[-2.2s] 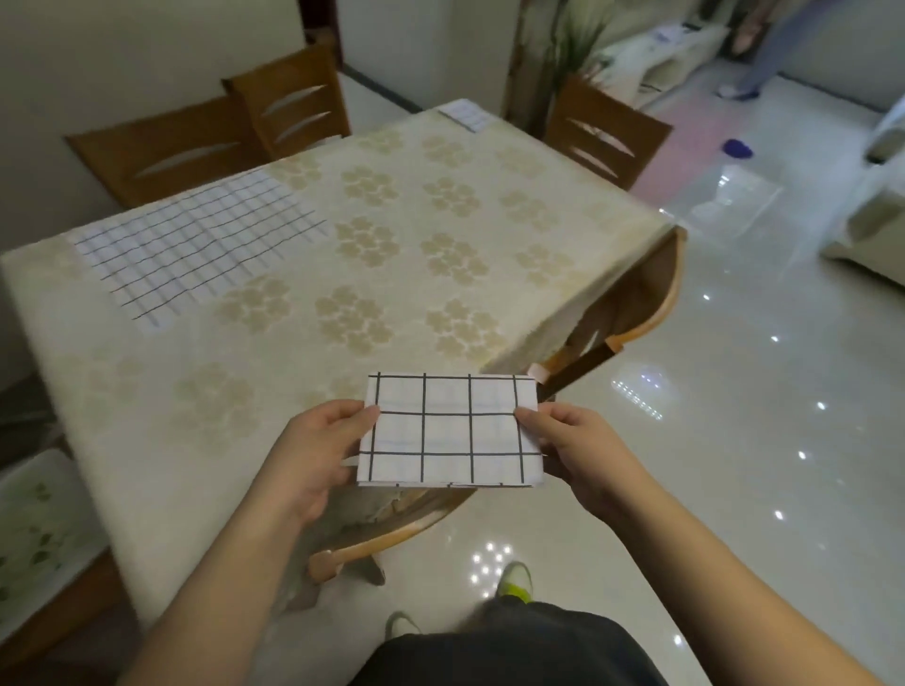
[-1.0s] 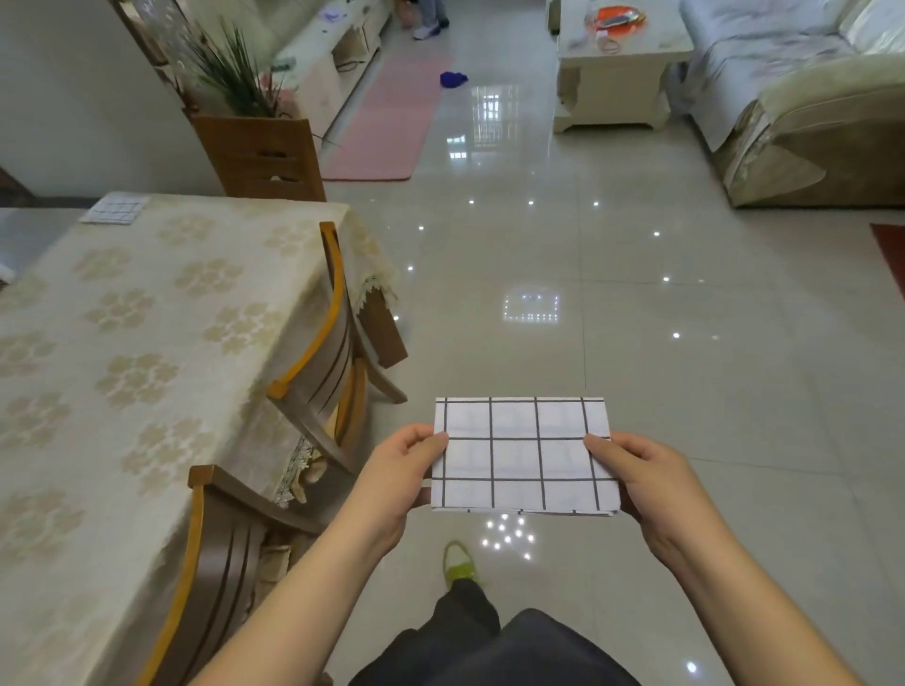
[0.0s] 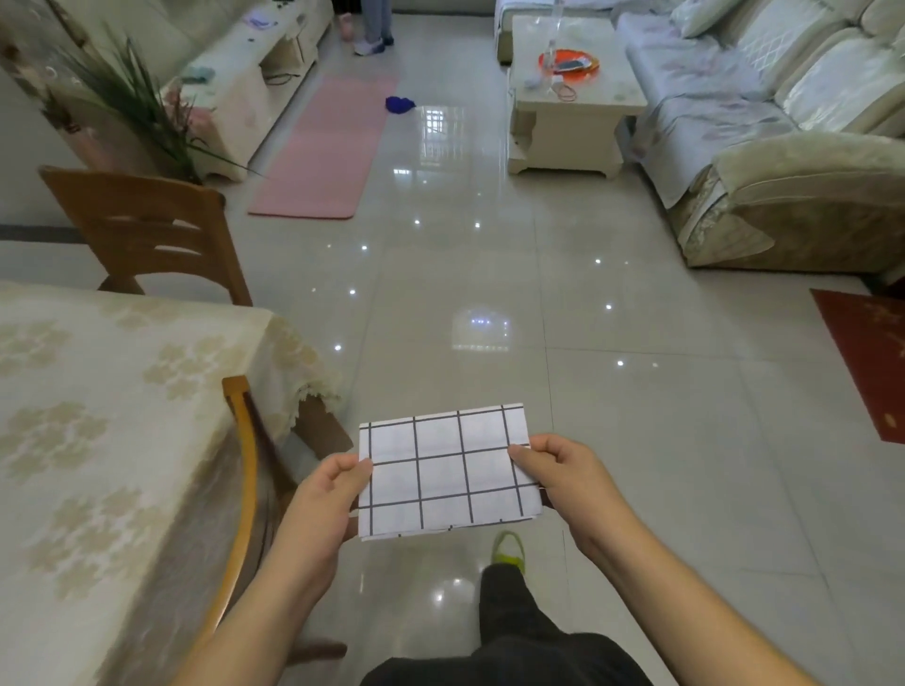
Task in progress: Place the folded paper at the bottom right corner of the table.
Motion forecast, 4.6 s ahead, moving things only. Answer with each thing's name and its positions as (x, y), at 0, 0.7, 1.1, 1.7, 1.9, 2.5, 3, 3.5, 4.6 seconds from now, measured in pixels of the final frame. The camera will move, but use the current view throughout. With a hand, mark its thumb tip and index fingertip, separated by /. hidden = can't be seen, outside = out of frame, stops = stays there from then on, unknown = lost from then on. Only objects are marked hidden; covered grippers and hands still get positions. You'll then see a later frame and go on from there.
white grid-patterned paper: (445, 471) (440, 286) (370, 221) (334, 166) (332, 135) (285, 105) (209, 89) (151, 77) outside
left hand: (373, 461)/(384, 469) (387, 267)/(393, 271) (313, 202)/(320, 209) (286, 153)/(292, 159) (288, 116)/(294, 125) (244, 94)/(250, 94) (164, 81)/(169, 83) (117, 73)/(121, 73) outside
right hand: (510, 449)/(506, 460) (486, 254)/(487, 262) (404, 190)/(415, 188) (358, 131)/(366, 127) (355, 103)/(362, 101) (301, 72)/(304, 75) (219, 54)/(221, 55) (153, 44)/(157, 46) outside

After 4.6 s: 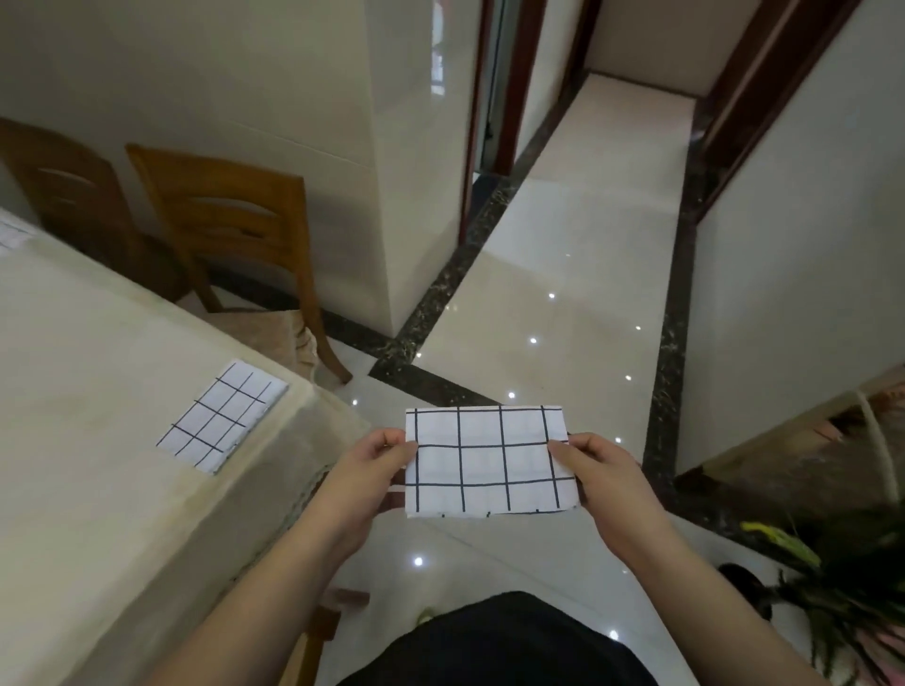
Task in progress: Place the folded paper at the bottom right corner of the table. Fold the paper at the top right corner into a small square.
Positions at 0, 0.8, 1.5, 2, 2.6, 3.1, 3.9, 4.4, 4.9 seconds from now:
white grid-patterned paper: (489, 461) (358, 342) (247, 395) (229, 417) (234, 419) stops
left hand: (416, 443)/(421, 450) (300, 351)/(304, 355) (185, 424)/(187, 428) (174, 451)/(168, 455) (163, 446)/(158, 458) (206, 421)/(175, 410) (227, 432)/(171, 426) (184, 411)/(163, 417) (277, 435)/(249, 456)
right hand: (552, 445)/(547, 447) (385, 298)/(384, 304) (263, 344)/(270, 351) (248, 368)/(250, 368) (240, 366)/(253, 365) (208, 405)/(201, 393) (222, 406)/(216, 376) (223, 369)/(216, 360) (282, 401)/(245, 387)

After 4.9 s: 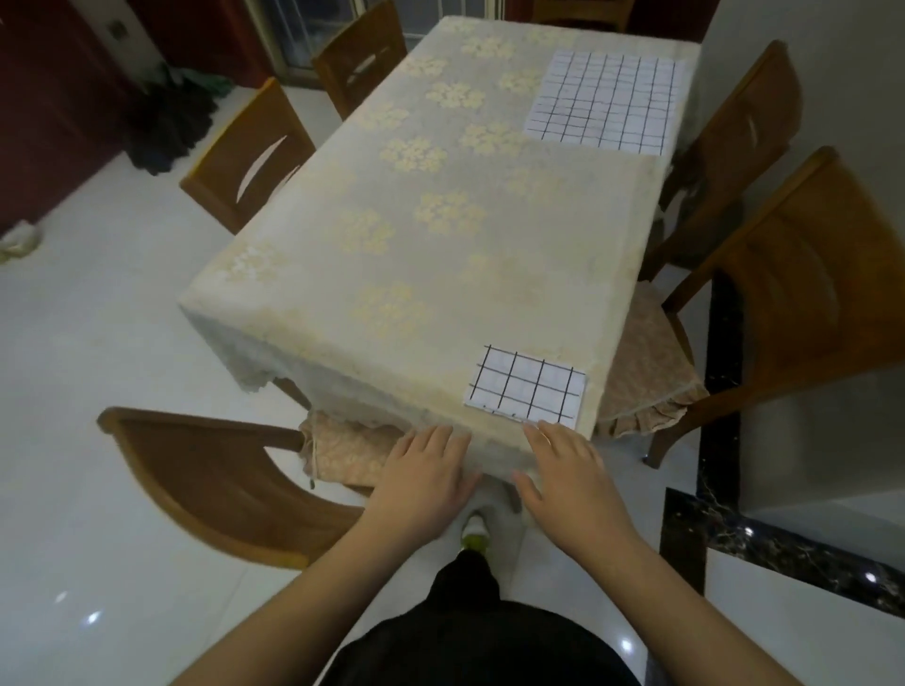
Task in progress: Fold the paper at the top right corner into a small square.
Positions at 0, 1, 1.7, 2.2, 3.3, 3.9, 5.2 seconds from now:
left hand: (475, 473)/(460, 445) outside outside outside outside (19, 75)/(39, 75) outside
right hand: (514, 466)/(525, 418) outside outside outside outside/(4, 152) (38, 81)/(65, 80) outside

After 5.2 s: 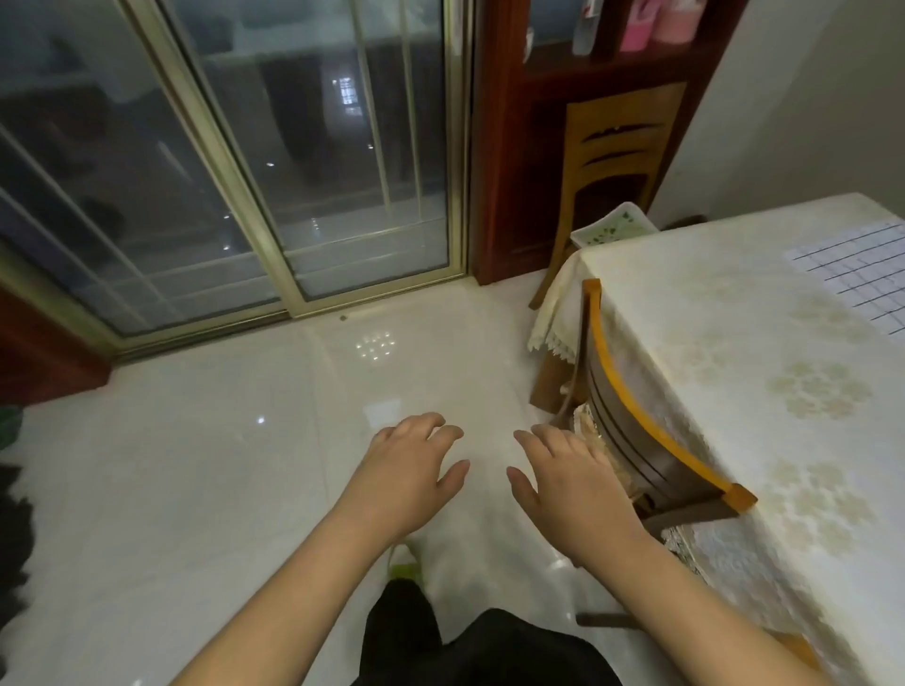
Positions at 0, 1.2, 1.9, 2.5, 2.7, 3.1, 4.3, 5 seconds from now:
white grid-patterned paper: (865, 276) (865, 276) (865, 276) (865, 276) (865, 276) (865, 276) (772, 273) (728, 296)
left hand: (466, 454)/(464, 421) (528, 203)/(533, 214) (602, 156)/(607, 169) (719, 162)/(733, 174) (736, 192)/(737, 204) (770, 225)/(789, 228) (692, 222)/(715, 230) (677, 249)/(695, 262)
right hand: (514, 474)/(522, 459) (543, 218)/(553, 233) (615, 166)/(628, 183) (708, 202)/(720, 221) (751, 224)/(763, 242) (786, 266)/(813, 271) (680, 268)/(694, 297) (657, 294)/(668, 312)

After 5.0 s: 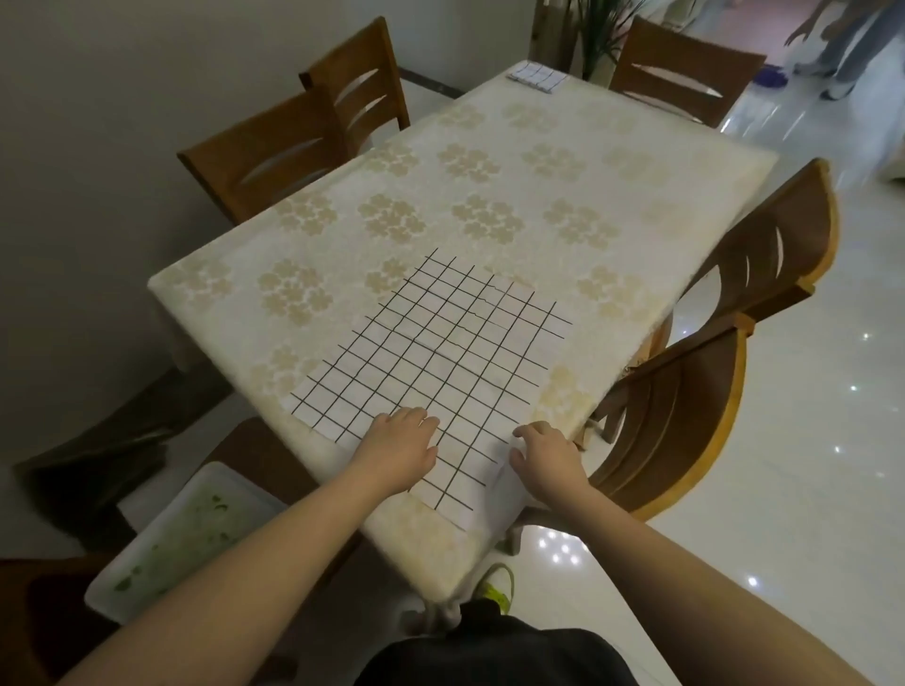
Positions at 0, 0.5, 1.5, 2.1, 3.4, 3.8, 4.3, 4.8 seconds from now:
white grid-patterned paper: (440, 375) (436, 376) (447, 377) (459, 376) (433, 368) (432, 367) (428, 376) (437, 380)
left hand: (435, 442)/(436, 416) (423, 386)/(431, 362) (407, 338)/(409, 336) (420, 344)/(422, 341) (353, 374)/(358, 355) (342, 366)/(337, 348) (355, 380)/(360, 380) (377, 403)/(382, 403)
right hand: (513, 446)/(516, 429) (501, 398)/(511, 374) (509, 387)/(514, 392) (523, 396)/(525, 395) (449, 444)/(457, 439) (460, 421)/(466, 413) (484, 338)/(480, 338) (483, 319)/(484, 322)

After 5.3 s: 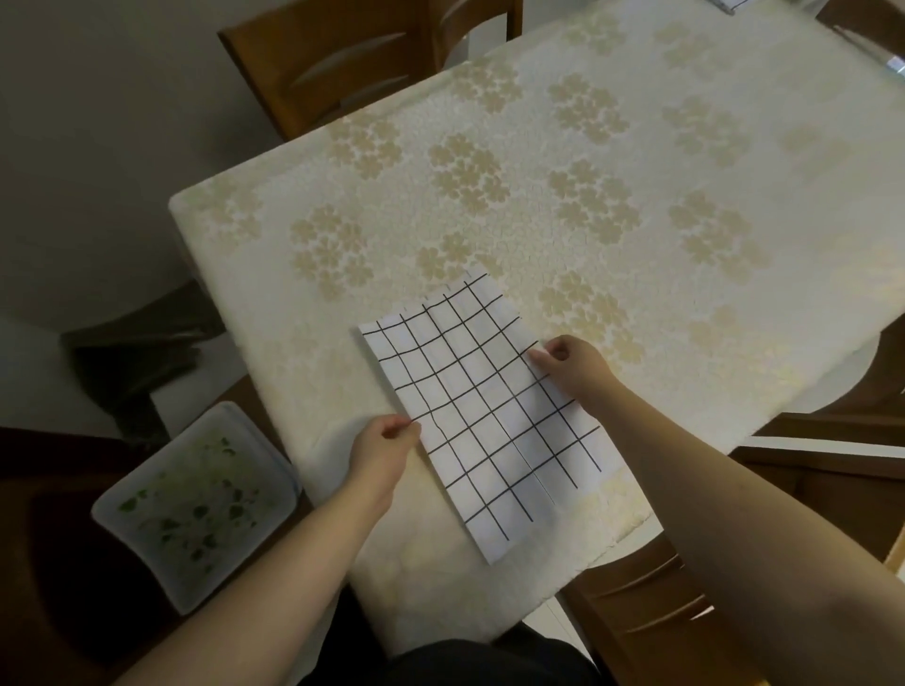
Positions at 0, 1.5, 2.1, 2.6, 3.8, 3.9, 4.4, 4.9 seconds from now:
white grid-patterned paper: (479, 406) (425, 482) (412, 514) (442, 487) (485, 516) (490, 520) (481, 512) (478, 502)
left hand: (417, 424)/(410, 419) (339, 412)/(344, 406) (353, 396)/(356, 399) (434, 378)/(433, 363) (498, 543)/(493, 529) (503, 548)/(497, 538) (439, 504)/(424, 491) (433, 473)/(434, 471)
right hand: (529, 350)/(544, 355) (512, 463)/(522, 464) (519, 495)/(533, 491) (545, 484)/(561, 459) (562, 524)/(568, 494) (571, 523)/(575, 494) (518, 459)/(529, 453) (507, 475)/(528, 463)

